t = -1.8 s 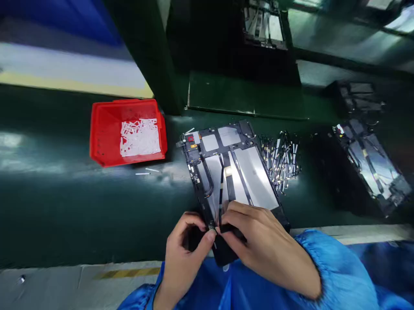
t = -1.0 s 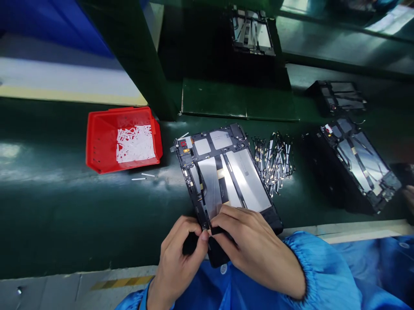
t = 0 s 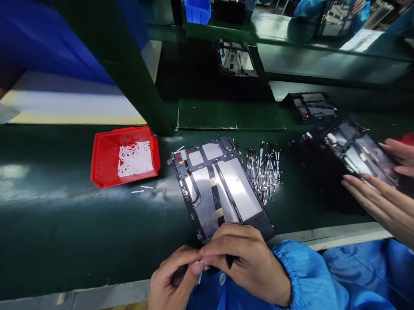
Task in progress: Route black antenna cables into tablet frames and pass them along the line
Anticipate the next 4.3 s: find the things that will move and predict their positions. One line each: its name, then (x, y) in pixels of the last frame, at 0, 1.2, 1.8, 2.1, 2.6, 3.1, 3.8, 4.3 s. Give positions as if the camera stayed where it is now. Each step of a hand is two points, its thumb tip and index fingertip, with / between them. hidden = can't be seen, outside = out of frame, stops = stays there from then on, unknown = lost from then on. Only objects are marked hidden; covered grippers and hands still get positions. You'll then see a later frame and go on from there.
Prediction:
thin black antenna cable: (201, 274) (180, 246) (206, 221) (207, 217) (206, 209) (206, 209) (203, 197) (205, 198)
left hand: (200, 259)/(203, 260) (199, 227)/(199, 227) (195, 211)/(199, 210) (203, 200)/(208, 197) (206, 190)/(208, 190) (205, 189)/(207, 192) (205, 189)/(189, 155) (202, 256)/(204, 187)
right hand: (206, 256)/(197, 257) (223, 237)/(213, 233) (217, 234)/(208, 235) (217, 238)/(209, 237) (215, 236)/(208, 238) (214, 235)/(209, 239) (215, 234)/(210, 237) (222, 231)/(212, 225)

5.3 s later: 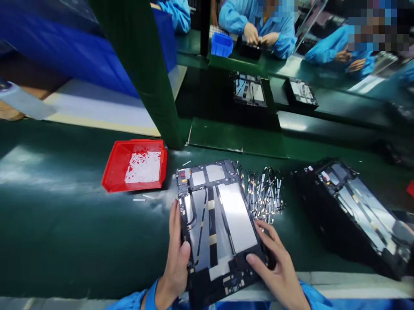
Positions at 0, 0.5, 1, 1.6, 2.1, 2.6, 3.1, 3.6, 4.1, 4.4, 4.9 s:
black tablet frame with silver panels: (219, 226) (257, 120) (251, 87) (254, 91) stops
thin black antenna cable: (202, 222) (244, 118) hidden hidden hidden hidden hidden hidden hidden hidden hidden
thin black antenna cable: hidden hidden hidden hidden (263, 223) (259, 242) outside (220, 223) (215, 224) (211, 220) (200, 217)
right hand: (253, 255)/(253, 227) (286, 138)/(281, 133) (266, 94)/(269, 95) (260, 189)/(265, 194) (260, 207)/(264, 213) (258, 238)/(256, 247) (212, 307)/outside (204, 248)/(199, 251) (201, 252)/(196, 255) stops

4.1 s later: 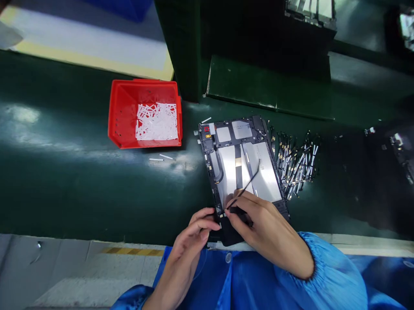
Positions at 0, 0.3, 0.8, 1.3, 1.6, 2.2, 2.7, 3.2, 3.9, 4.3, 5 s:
thin black antenna cable: (246, 185) (240, 182) (226, 178) (219, 179) (219, 180) (218, 226) (216, 248) (213, 237) (226, 201) (226, 198) (225, 197)
left hand: (204, 228)/(217, 226) (215, 214)/(215, 213) (214, 209)/(213, 211) (213, 211)/(214, 217) (215, 211)/(215, 219) (210, 229)/(214, 228) (227, 220)/(232, 221) (221, 221)/(226, 220) (228, 192)/(226, 191) (226, 188)/(223, 188) (226, 184)/(227, 184)
right hand: (232, 211)/(226, 214) (233, 211)/(227, 214) (232, 212)/(226, 216) (231, 212)/(224, 216) (230, 212)/(223, 216) (219, 222)/(218, 215) (229, 221)/(225, 217) (173, 129)/(164, 129) (242, 215)/(232, 211) (239, 211)/(229, 210) (234, 213)/(228, 211)

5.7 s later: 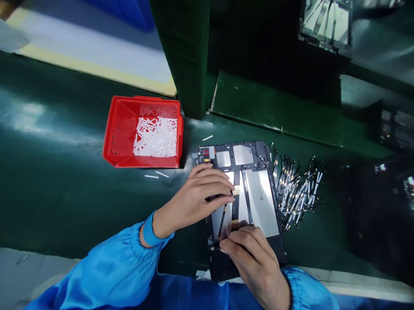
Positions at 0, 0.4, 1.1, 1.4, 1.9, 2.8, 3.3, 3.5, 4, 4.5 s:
black tablet frame with silver panels: (239, 198) (239, 198) (239, 198) (239, 198) (239, 198) (241, 209) (273, 186) (358, 54) outside (350, 8)
thin black antenna cable: (223, 218) (222, 217) (224, 212) (225, 209) (226, 213) (223, 208) (245, 173) (315, 50) hidden hidden
left hand: (233, 200)/(233, 198) (232, 199)/(233, 199) (231, 199)/(233, 197) (231, 200)/(235, 167) (219, 224)/(230, 186) (213, 205)/(195, 176) (203, 211)/(207, 159) (229, 250)/(236, 206) (248, 218)/(247, 186) (242, 204)/(252, 187)
right hand: (228, 249)/(221, 246) (229, 249)/(221, 246) (230, 248)/(220, 242) (231, 247)/(220, 242) (252, 260)/(241, 243) (275, 241)/(281, 217) (346, 213)/(326, 180) outside/(398, 80) outside/(384, 6) (308, 169)/(311, 173)

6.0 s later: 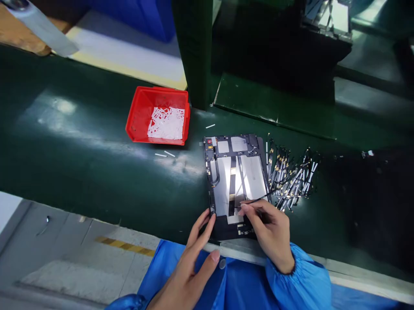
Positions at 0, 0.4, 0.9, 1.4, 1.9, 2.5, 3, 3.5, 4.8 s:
thin black antenna cable: (262, 197) (264, 200) (244, 201) (239, 187) (230, 187) (220, 185) (220, 184) (221, 183) (213, 245)
left hand: (213, 250)/(212, 218) (211, 253)/(210, 218) (190, 224)/(209, 235) (210, 213)/(216, 206) (209, 214)/(212, 210) (206, 211)/(209, 210) (210, 211)/(213, 207) (209, 211)/(210, 208) (213, 224)/(224, 213)
right hand: (244, 207)/(241, 212) (242, 209)/(239, 210) (228, 212)/(223, 215) (226, 208)/(221, 211) (223, 210)/(218, 215) (223, 211)/(217, 213) (222, 211)/(217, 213) (222, 211)/(216, 213) (221, 256)/(210, 256)

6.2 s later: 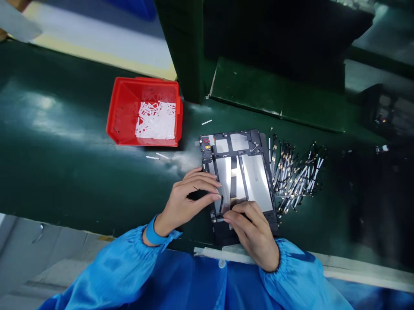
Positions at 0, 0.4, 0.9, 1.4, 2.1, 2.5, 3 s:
thin black antenna cable: (221, 204) (221, 204) (221, 197) (220, 196) (221, 192) (221, 189) (222, 189)
left hand: (219, 195)/(218, 195) (220, 196)/(218, 196) (228, 181)/(229, 180) (227, 179)/(228, 179) (227, 179)/(226, 179) (224, 180)/(237, 152) (221, 188)/(227, 162)
right hand: (230, 219)/(224, 216) (227, 219)/(222, 217) (225, 220)/(220, 219) (227, 218)/(220, 218) (225, 222)/(217, 216) (227, 219)/(219, 216) (234, 218)/(225, 205)

